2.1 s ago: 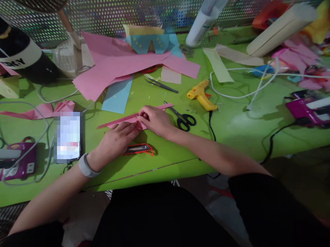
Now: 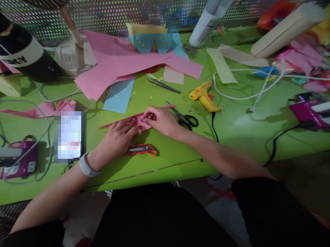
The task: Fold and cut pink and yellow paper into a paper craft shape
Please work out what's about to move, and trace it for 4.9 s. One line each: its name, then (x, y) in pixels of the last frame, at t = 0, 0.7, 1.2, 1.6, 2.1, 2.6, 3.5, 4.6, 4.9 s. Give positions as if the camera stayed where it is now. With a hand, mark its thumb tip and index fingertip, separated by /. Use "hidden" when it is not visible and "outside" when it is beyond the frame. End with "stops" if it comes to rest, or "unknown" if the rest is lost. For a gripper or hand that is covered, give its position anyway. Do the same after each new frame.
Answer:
right hand: (142, 121)/(144, 119) (141, 120)/(144, 119) (142, 119)/(144, 119) (142, 119)/(144, 119) (142, 119)/(144, 118) (142, 119)/(144, 118) (146, 142)/(143, 127) (146, 143)/(142, 123) (146, 142)/(142, 124)

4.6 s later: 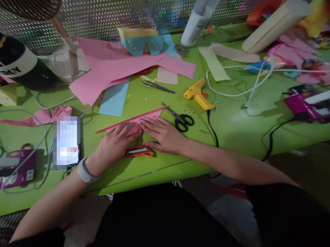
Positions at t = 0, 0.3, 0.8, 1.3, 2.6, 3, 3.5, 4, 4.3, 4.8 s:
left hand: (128, 139)/(139, 131) (126, 139)/(140, 130) (128, 139)/(137, 129) (140, 153)/(136, 130) (142, 157)/(141, 129) stops
right hand: (143, 145)/(138, 125) (143, 145)/(138, 126) (143, 145)/(139, 126) (144, 144)/(139, 126) (143, 145)/(139, 126) (143, 145)/(140, 125) (143, 144)/(139, 126) (143, 144)/(138, 126) (144, 144)/(140, 125) (146, 130)/(149, 129)

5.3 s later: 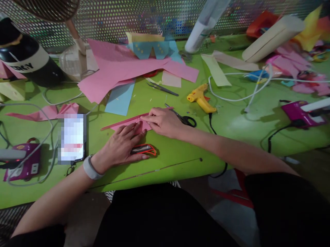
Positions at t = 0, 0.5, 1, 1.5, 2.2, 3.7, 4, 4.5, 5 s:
left hand: (147, 159)/(146, 132) (147, 158)/(146, 129) (148, 158)/(147, 128) (148, 158)/(146, 127) (149, 158)/(147, 127) (146, 155)/(148, 130) (131, 132)/(134, 118) (133, 134)/(137, 119) (134, 134)/(137, 126)
right hand: (150, 120)/(141, 120) (148, 120)/(140, 118) (148, 120)/(141, 118) (151, 122)/(143, 118) (147, 130)/(148, 120) (155, 129)/(154, 127) (151, 119)/(149, 117) (144, 127)/(142, 124) (143, 126)/(140, 123)

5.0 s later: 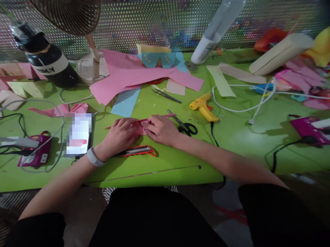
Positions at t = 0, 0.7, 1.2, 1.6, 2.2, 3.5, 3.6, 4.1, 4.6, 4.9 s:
folded pink paper: (141, 126) (141, 127) (141, 129) (140, 130) (138, 128) (149, 124) (148, 124) (148, 121) (145, 117) (144, 117)
left hand: (135, 135)/(139, 128) (137, 136)/(142, 127) (132, 141)/(140, 134) (133, 127)/(132, 123) (136, 125)/(135, 126) (148, 144)/(153, 124) (148, 143)/(153, 124) (146, 134)/(153, 125) (148, 136)/(153, 122) (147, 135)/(152, 115)
right hand: (145, 129)/(143, 126) (146, 138)/(143, 121) (147, 125)/(148, 124) (146, 128)/(146, 120) (144, 127)/(145, 122) (161, 137)/(154, 135) (161, 140)/(153, 138) (161, 139)/(156, 139) (152, 129)/(157, 131) (154, 128)/(158, 130)

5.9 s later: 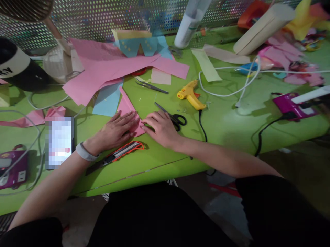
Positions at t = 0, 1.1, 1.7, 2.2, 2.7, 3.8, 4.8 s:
left hand: (135, 134)/(141, 120) (136, 135)/(140, 124) (145, 151)/(143, 134) (148, 154)/(143, 136) (150, 155)/(142, 137) (143, 159)/(142, 136) (139, 165)/(135, 143)
right hand: (142, 126)/(141, 125) (143, 135)/(143, 126) (145, 136)/(141, 126) (144, 137)/(141, 126) (144, 129)/(142, 112) (143, 129)/(135, 113) (123, 97)/(126, 93)

